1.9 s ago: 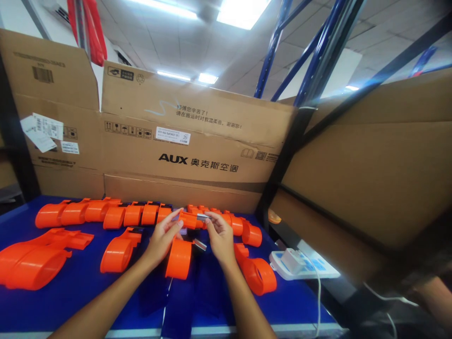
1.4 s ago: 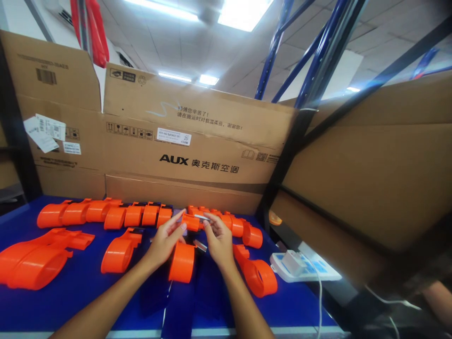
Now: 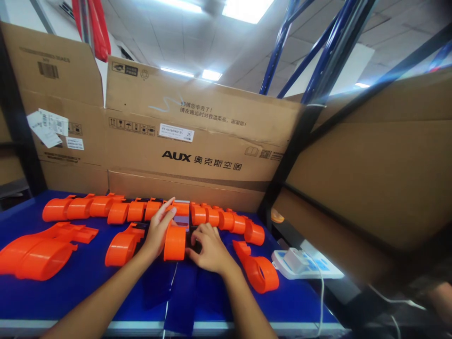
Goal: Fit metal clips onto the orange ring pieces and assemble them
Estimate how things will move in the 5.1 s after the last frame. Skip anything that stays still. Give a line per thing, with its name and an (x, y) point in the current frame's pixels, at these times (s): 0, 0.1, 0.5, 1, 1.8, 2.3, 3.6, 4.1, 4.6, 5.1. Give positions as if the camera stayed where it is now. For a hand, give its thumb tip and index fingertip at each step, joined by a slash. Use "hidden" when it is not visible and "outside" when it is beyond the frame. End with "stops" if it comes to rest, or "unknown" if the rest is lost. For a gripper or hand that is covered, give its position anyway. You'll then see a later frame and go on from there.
orange plastic ring piece: (176, 238) (176, 239) (179, 240) (186, 255) (183, 257) (169, 235) (167, 235) (173, 245) (181, 256) (183, 255)
silver metal clip: (182, 202) (182, 202) (184, 204) (193, 213) hidden hidden hidden hidden hidden hidden
black metal clip: hidden hidden (199, 220) (199, 219) (193, 220) (172, 200) (170, 199) (182, 207) (188, 217) (187, 217)
left hand: (175, 209)/(172, 198) (175, 209)/(172, 198) (178, 211)/(176, 201) (191, 224)/(189, 207) (189, 226)/(189, 208) (172, 206)/(167, 196) (169, 206)/(165, 196) (179, 214)/(177, 203) (190, 223)/(185, 212) (189, 222)/(183, 211)
right hand: (189, 248)/(193, 243) (188, 252)/(194, 246) (197, 226)/(198, 223) (202, 224)/(201, 214) (199, 228)/(196, 213) (180, 252)/(178, 250) (188, 247)/(185, 247) (204, 219)/(202, 220) (203, 220)/(207, 220) (198, 227)/(199, 233)

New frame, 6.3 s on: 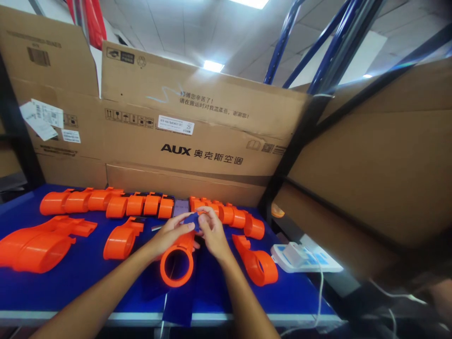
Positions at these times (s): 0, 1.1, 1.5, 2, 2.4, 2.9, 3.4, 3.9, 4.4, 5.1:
orange plastic ring piece: (179, 259) (176, 252) (179, 253) (200, 238) (198, 234) (187, 222) (186, 221) (183, 222) (199, 227) (81, 224)
black metal clip: hidden hidden hidden hidden hidden hidden hidden hidden (210, 193) (127, 208)
blue plastic guard: (191, 221) (177, 211) (181, 212) (194, 213) (201, 218) (197, 223) (197, 222) (195, 223) (216, 202) hidden
left hand: (194, 223)/(196, 212) (180, 212)/(188, 202) (184, 214)/(190, 205) (188, 220)/(184, 202) (189, 222)/(183, 199) (187, 216)/(180, 202) (186, 215)/(179, 204) (184, 215)/(177, 204) (196, 243)/(201, 215) (76, 231)/(96, 209)
right hand: (201, 213)/(198, 211) (204, 215)/(208, 222) (201, 220)/(199, 214) (201, 224)/(199, 208) (198, 225)/(198, 205) (193, 230)/(197, 207) (192, 230)/(196, 208) (191, 231)/(196, 209) (218, 215)/(207, 207) (224, 213)/(200, 216)

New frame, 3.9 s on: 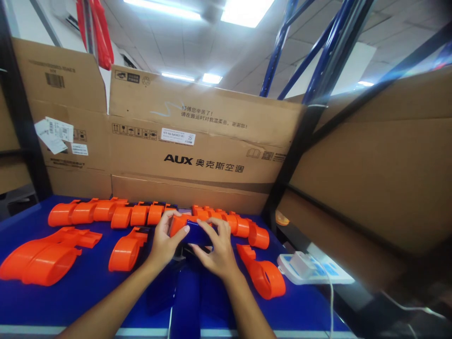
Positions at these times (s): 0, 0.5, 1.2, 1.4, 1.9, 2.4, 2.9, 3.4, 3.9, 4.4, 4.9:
orange plastic ring piece: (186, 233) (203, 237) (88, 236) (73, 252) (88, 261) stops
orange plastic ring piece: (52, 260) (52, 260) hidden hidden hidden hidden (185, 267) (203, 236) (178, 245) (177, 248) (181, 250)
black metal clip: hidden (212, 202) (137, 218) (105, 225) (119, 237) stops
blue plastic guard: (198, 234) (218, 212) hidden hidden hidden hidden hidden hidden hidden hidden hidden
silver metal clip: hidden hidden hidden hidden hidden hidden hidden hidden hidden (201, 243) (204, 219)
left hand: (187, 225)/(180, 213) (200, 254)/(204, 225) (82, 243)/(102, 220) (59, 261)/(91, 238) unknown
right hand: (194, 241)/(199, 218) (221, 224)/(209, 216) (227, 223)/(203, 226) (228, 222)/(205, 225) (228, 224)/(205, 227) (225, 222)/(206, 225) (206, 224)/(201, 235) (222, 215)/(217, 225) (206, 226)/(205, 231) (204, 244)/(204, 243) (202, 216)/(202, 218)

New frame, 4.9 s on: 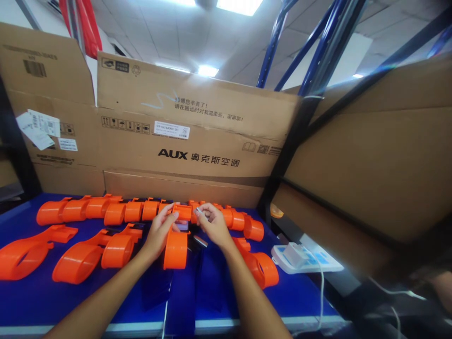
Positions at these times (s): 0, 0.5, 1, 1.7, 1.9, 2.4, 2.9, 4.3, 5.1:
orange plastic ring piece: (177, 244) (182, 246) (183, 250) (170, 235) (170, 235) (170, 235) (171, 236) (173, 243) (172, 243)
silver metal clip: (200, 213) (203, 212) (198, 210) (176, 199) (176, 199) (176, 199) (176, 199) hidden hidden
black metal clip: hidden hidden hidden hidden hidden (192, 232) (195, 216) (175, 206) (175, 205)
left hand: (178, 211)/(178, 202) (182, 214)/(182, 204) (185, 216)/(185, 205) (171, 204)/(174, 203) (172, 205)/(174, 205) (171, 204)/(172, 203) (172, 205)/(173, 202) (177, 212)/(173, 206) (177, 211)/(173, 207)
right hand: (197, 210)/(198, 212) (197, 210)/(197, 211) (196, 212)/(195, 201) (195, 221)/(194, 223) (194, 232)/(192, 228) (192, 235)/(191, 233) (197, 216)/(196, 213) (193, 238)/(194, 239) (192, 253)/(189, 251)

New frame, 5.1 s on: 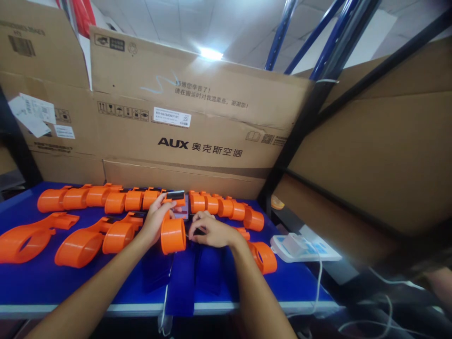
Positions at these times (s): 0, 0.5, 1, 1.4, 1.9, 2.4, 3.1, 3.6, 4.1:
blue plastic guard: hidden hidden hidden hidden hidden (201, 222) (195, 200) (195, 204) (190, 202)
right hand: (192, 241)/(190, 239) (195, 247)/(189, 241) (195, 246)/(189, 240) (195, 248)/(189, 243) (194, 250)/(189, 242) (193, 224)/(193, 219) (197, 203)/(196, 189) (193, 208)/(192, 205) (192, 207)/(189, 206)

